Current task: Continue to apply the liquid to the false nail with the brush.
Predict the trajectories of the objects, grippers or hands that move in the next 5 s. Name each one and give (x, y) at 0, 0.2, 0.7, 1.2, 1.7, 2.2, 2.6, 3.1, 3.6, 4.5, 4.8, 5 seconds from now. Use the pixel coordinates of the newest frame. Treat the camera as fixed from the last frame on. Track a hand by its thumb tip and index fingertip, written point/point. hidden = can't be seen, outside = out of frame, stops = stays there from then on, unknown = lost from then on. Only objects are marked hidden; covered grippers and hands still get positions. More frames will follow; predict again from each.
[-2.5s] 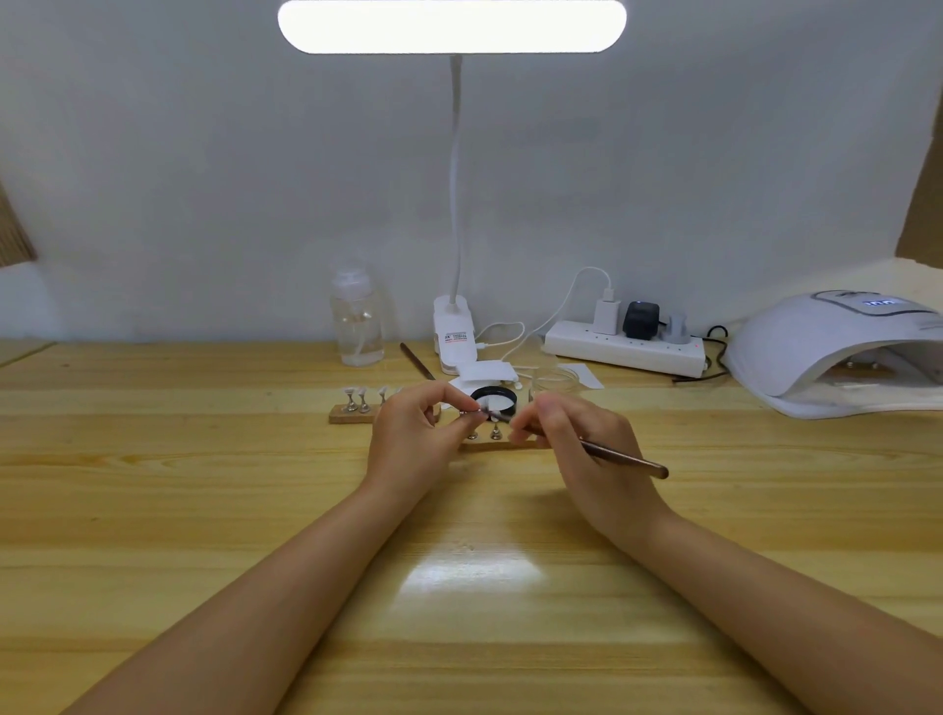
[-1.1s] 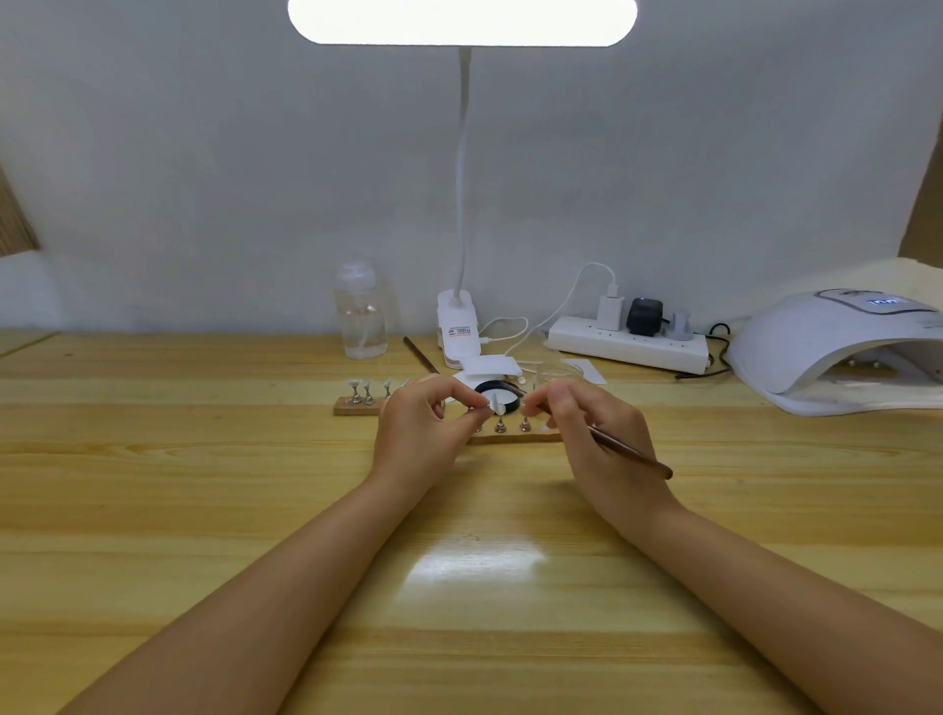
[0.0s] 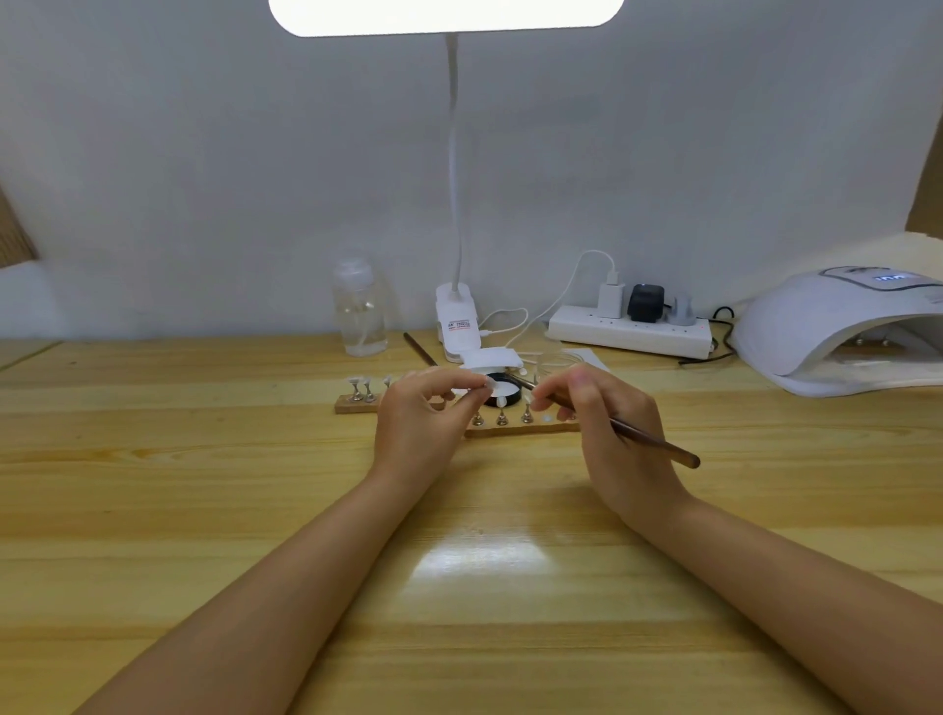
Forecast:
brown-handled nail brush: (604, 420) (598, 420) (589, 426) (602, 433) (587, 429) (592, 435) (595, 436) (592, 430) (601, 434) (599, 431) stops
left hand: (490, 391)/(495, 374) (491, 392)/(496, 363) (490, 394)/(496, 369) (491, 392)/(498, 371) (493, 391)/(500, 374) (491, 391)/(498, 378) (489, 391)/(498, 378) (490, 394)/(500, 376) (496, 398)/(498, 379) (491, 400)/(499, 386) (501, 402)/(499, 397) (501, 402)/(496, 400)
right hand: (579, 367)/(532, 394) (568, 368)/(526, 392) (549, 377)/(516, 405) (563, 377)/(521, 423) (548, 377)/(512, 403) (550, 379)/(517, 423) (552, 379)/(517, 416) (553, 377)/(514, 411) (559, 376)/(519, 414) (554, 374)/(522, 427) (572, 368)/(526, 401) (561, 376)/(518, 410)

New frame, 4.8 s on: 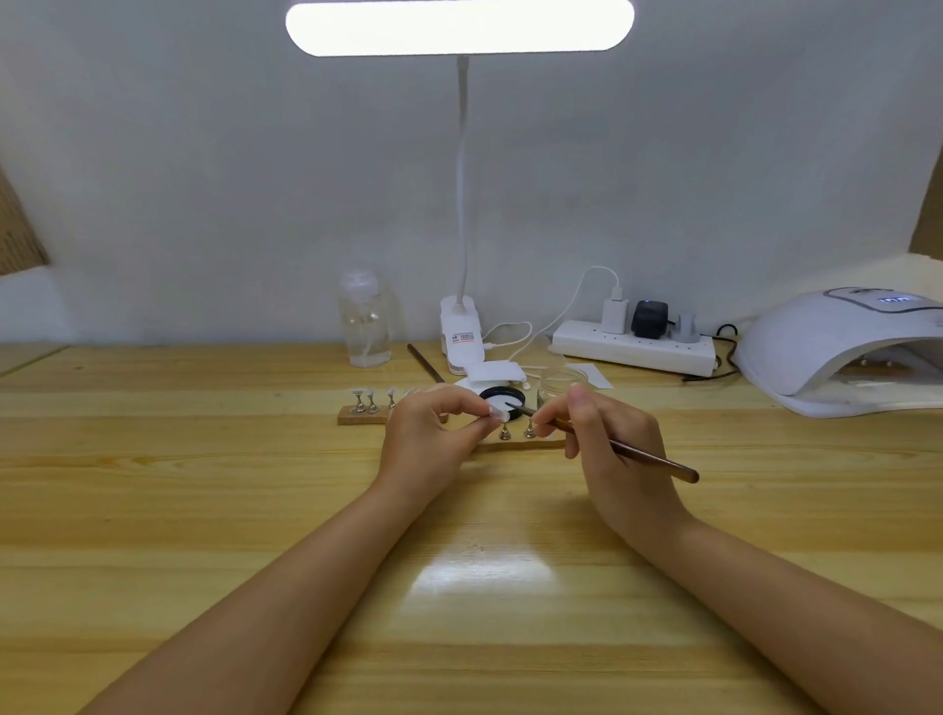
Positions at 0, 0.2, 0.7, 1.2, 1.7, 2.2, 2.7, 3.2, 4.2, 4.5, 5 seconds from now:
brown-handled nail brush: (606, 444) (599, 446) (599, 452) (608, 447) (573, 433) (576, 436) (614, 417) (599, 431) (614, 428) stops
false nail on metal peg: (497, 411) (498, 415) (499, 418) (500, 412) (512, 413) (522, 419) (563, 407) (552, 425) stops
left hand: (505, 417)/(503, 412) (504, 417)/(500, 416) (504, 417)/(496, 417) (504, 416)/(500, 415) (518, 423)/(522, 405) (531, 432)/(531, 405) (506, 437)/(489, 378) (497, 439)/(490, 376) (495, 435)/(491, 380) (495, 433)/(486, 380) (494, 424)/(482, 371)
right hand: (577, 386)/(530, 418) (566, 394)/(523, 426) (559, 399)/(518, 441) (566, 393)/(527, 426) (506, 432)/(514, 401) (514, 428)/(522, 411) (561, 410)/(565, 394) (551, 434)/(553, 415) (574, 420)/(576, 413) (572, 420)/(575, 412) (560, 418)/(574, 406)

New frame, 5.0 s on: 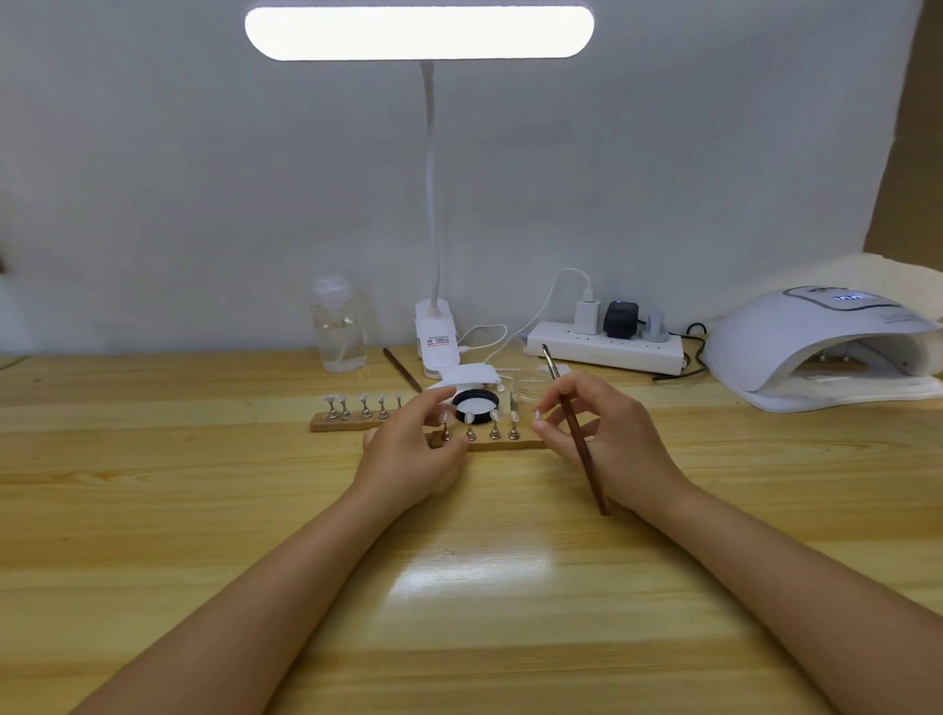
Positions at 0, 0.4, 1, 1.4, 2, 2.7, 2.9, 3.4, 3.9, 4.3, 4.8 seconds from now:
brown-handled nail brush: (575, 429) (543, 443) (622, 371) (572, 333) (607, 320) (615, 435) (596, 437) (596, 440) (584, 435) (582, 437) (593, 435)
false nail on metal peg: (538, 420) (499, 423) (479, 409) (479, 408) (479, 407) (475, 410) stops
left hand: (466, 428)/(454, 375) (501, 437)/(504, 409) (480, 419)/(483, 411) (478, 418)/(482, 409) (478, 418)/(484, 408) (474, 417)/(483, 406) (481, 422)/(489, 412) stops
right hand: (529, 420)/(541, 408) (497, 431)/(503, 413) (592, 333)/(551, 347) (524, 320)/(552, 353) (567, 298)/(589, 330) (543, 380)/(535, 426) (536, 388)/(517, 422) (535, 395)/(518, 425) (521, 394)/(508, 410) (521, 396)/(506, 418) (537, 391)/(518, 405)

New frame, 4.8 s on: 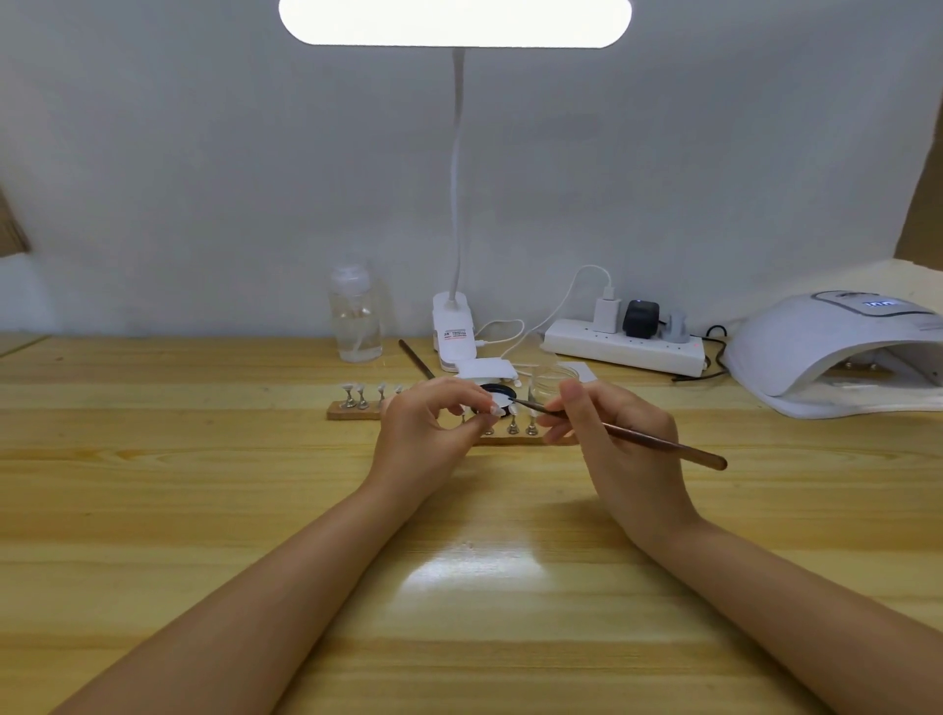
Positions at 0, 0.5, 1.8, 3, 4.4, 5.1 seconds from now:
brown-handled nail brush: (620, 432) (606, 436) (604, 436) (601, 439) (619, 444) (606, 442)
right hand: (564, 385)/(543, 399) (554, 390)/(529, 411) (544, 396)/(525, 416) (554, 390)/(528, 421) (569, 386)/(534, 417) (559, 387)/(530, 423)

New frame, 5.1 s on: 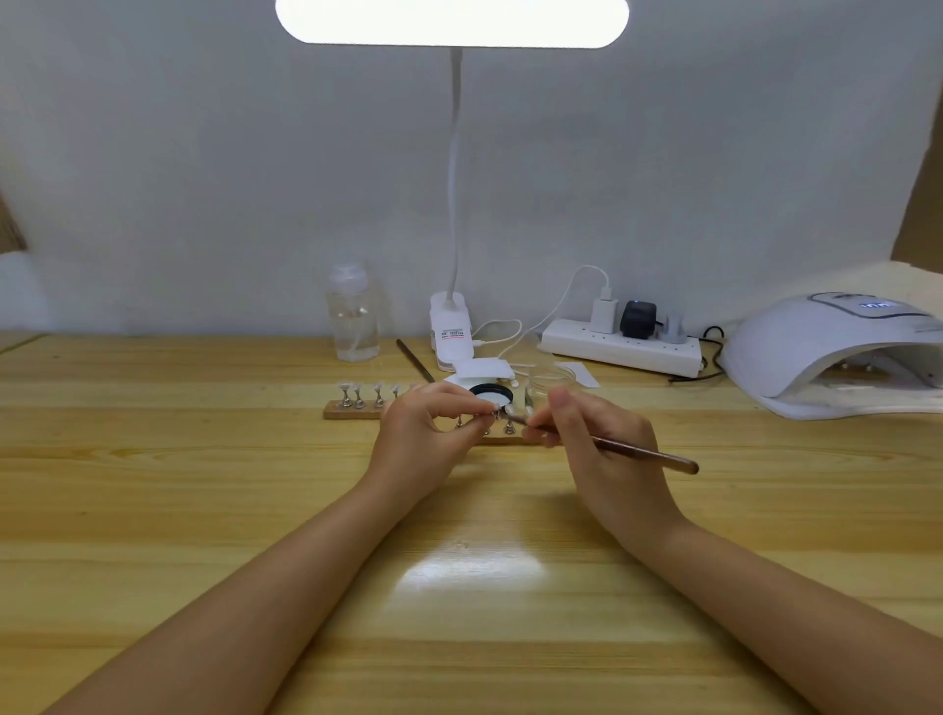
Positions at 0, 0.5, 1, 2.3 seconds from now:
brown-handled nail brush: (601, 442) (627, 441) (574, 435) (667, 403)
false nail on metal peg: (497, 410) (501, 413) (512, 420) (556, 423)
left hand: (496, 413)/(504, 393) (502, 419)/(504, 404) (522, 437)/(522, 413) (483, 426)/(477, 377)
right hand: (555, 387)/(525, 424) (594, 372)/(546, 399) (507, 432)/(523, 411) (624, 358)/(603, 378)

